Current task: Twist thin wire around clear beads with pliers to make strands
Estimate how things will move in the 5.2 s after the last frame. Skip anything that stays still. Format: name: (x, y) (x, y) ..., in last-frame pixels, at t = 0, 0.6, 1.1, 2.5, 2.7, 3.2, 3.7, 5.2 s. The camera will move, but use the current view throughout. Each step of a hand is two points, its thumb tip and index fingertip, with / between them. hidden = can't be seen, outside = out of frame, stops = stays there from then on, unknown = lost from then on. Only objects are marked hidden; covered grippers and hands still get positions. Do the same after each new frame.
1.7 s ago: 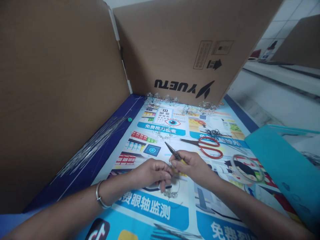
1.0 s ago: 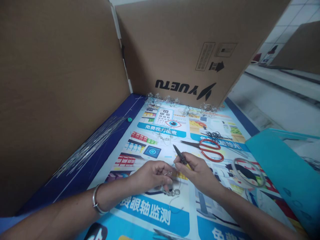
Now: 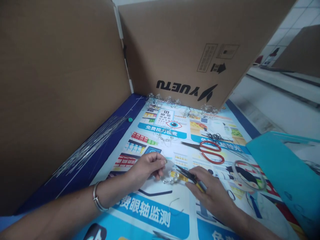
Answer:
needle-nose pliers with yellow-black handles: (191, 177) (194, 183) (196, 216) (196, 202) (197, 196) (197, 184) (194, 183) (184, 163)
clear bead and wire strand: (170, 178) (169, 178) (169, 173) (170, 186) (169, 190) stops
left hand: (168, 161)/(166, 164) (167, 161)/(167, 164) (168, 163)/(167, 165) (171, 169)/(169, 172) (171, 173)/(170, 174) (163, 169)/(167, 157) (166, 173)/(170, 173) (168, 167)/(168, 168)
right hand: (189, 181)/(188, 174) (197, 189)/(192, 181) (209, 214)/(209, 225) (205, 203)/(204, 207) (202, 200)/(197, 196) (202, 187)/(197, 182) (200, 188)/(196, 183) (186, 170)/(185, 172)

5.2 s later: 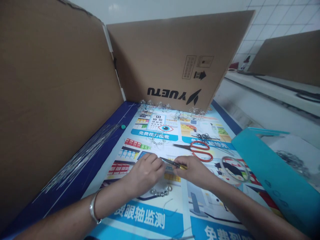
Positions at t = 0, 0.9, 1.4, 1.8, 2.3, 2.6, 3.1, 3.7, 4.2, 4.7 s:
needle-nose pliers with yellow-black handles: (175, 164) (175, 157) (178, 153) stops
left hand: (160, 169)/(161, 170) (158, 161)/(163, 163) (165, 159)/(163, 161) (167, 158)/(165, 160) (167, 157)/(165, 160) (168, 157)/(165, 160) (169, 158)/(166, 160) stops
right hand: (177, 170)/(177, 173) (173, 163)/(173, 166) (171, 159)/(173, 160) (174, 158)/(175, 159) (174, 158)/(175, 161) stops

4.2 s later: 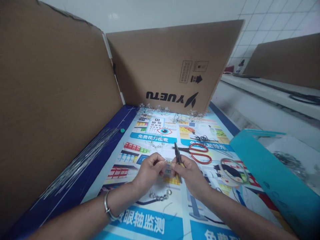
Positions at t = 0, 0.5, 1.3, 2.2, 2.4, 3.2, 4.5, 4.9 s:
needle-nose pliers with yellow-black handles: (178, 157) (178, 157) (177, 158) (177, 169) (175, 170) (175, 171) (176, 168) (177, 168)
left hand: (167, 162)/(164, 166) (168, 161)/(164, 166) (168, 164)/(166, 168) (158, 155)/(156, 160) (158, 155)/(155, 160) (160, 156)/(156, 160) (160, 154)/(161, 159) (156, 156)/(155, 164)
right hand: (172, 164)/(174, 166) (172, 163)/(174, 165) (171, 164)/(173, 167) (179, 171)/(177, 167) (182, 171)/(176, 167) (183, 170)/(176, 168) (177, 172)/(176, 169) (179, 169)/(177, 167)

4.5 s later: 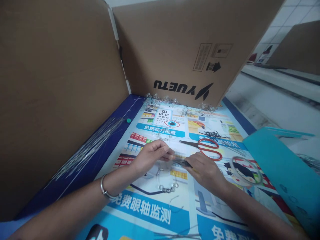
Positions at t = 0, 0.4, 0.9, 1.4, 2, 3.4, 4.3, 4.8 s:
needle-nose pliers with yellow-black handles: (185, 163) (186, 162) (180, 168) (180, 168) (179, 169) (188, 163) (186, 167) (183, 167)
left hand: (170, 147)/(170, 152) (165, 149)/(163, 157) (169, 154)/(167, 160) (171, 156)/(168, 162) (171, 156)/(168, 162) (165, 155)/(166, 157) (162, 176)/(160, 166) (160, 171)/(159, 171)

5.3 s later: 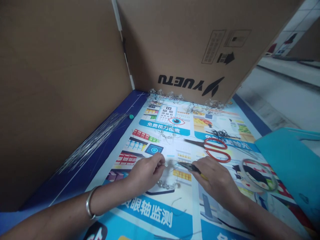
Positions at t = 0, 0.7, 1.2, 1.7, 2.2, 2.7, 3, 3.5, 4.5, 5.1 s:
needle-nose pliers with yellow-black handles: (192, 167) (196, 164) (197, 166) (197, 162) (196, 163) (199, 160) (189, 171) (188, 170) (193, 168) (194, 169)
clear bead and wire strand: (167, 184) (175, 167) (173, 166) (178, 172) (176, 181) (174, 181) (175, 182) (175, 182) (171, 187) (173, 187)
left hand: (161, 167)/(164, 165) (171, 164)/(172, 159) (173, 164)/(170, 152) (176, 163)/(178, 171) (178, 166)/(176, 173) (177, 164)/(174, 172) (176, 162)/(174, 172) (177, 163)/(174, 169) (178, 165)/(174, 172) (177, 170)/(175, 174)
right hand: (194, 170)/(192, 169) (197, 167)/(195, 164) (196, 168)/(194, 165) (195, 165)/(195, 166) (193, 166)/(193, 168) (195, 164)/(195, 162) (193, 173)/(191, 173) (197, 172)/(191, 170) (192, 172)/(191, 173) (193, 172)/(192, 173)

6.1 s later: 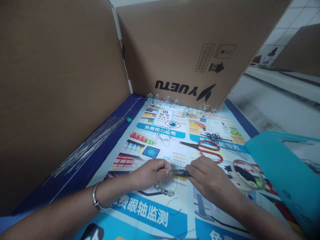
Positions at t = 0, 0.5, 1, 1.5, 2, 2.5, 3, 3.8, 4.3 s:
needle-nose pliers with yellow-black handles: (183, 173) (183, 173) (184, 174) (185, 174) (184, 174) (185, 176) (182, 178) (181, 183) (180, 184)
clear bead and wire strand: (163, 189) (163, 189) (163, 190) (163, 190) (163, 191) (163, 189) (160, 194) (159, 201) (158, 201)
left hand: (169, 171)/(168, 176) (167, 171)/(167, 178) (167, 172)/(168, 177) (168, 173)/(168, 178) (167, 173)/(168, 179) (168, 174)/(169, 178) (174, 180)/(170, 185) (174, 187)/(169, 190) (173, 188)/(169, 190)
right hand: (190, 172)/(187, 174) (191, 174)/(188, 175) (190, 173)/(191, 180) (188, 176)/(185, 174) (191, 173)/(190, 178) (185, 180)/(191, 187) (188, 176)/(184, 175) (188, 179)/(186, 182) (186, 180)/(184, 182)

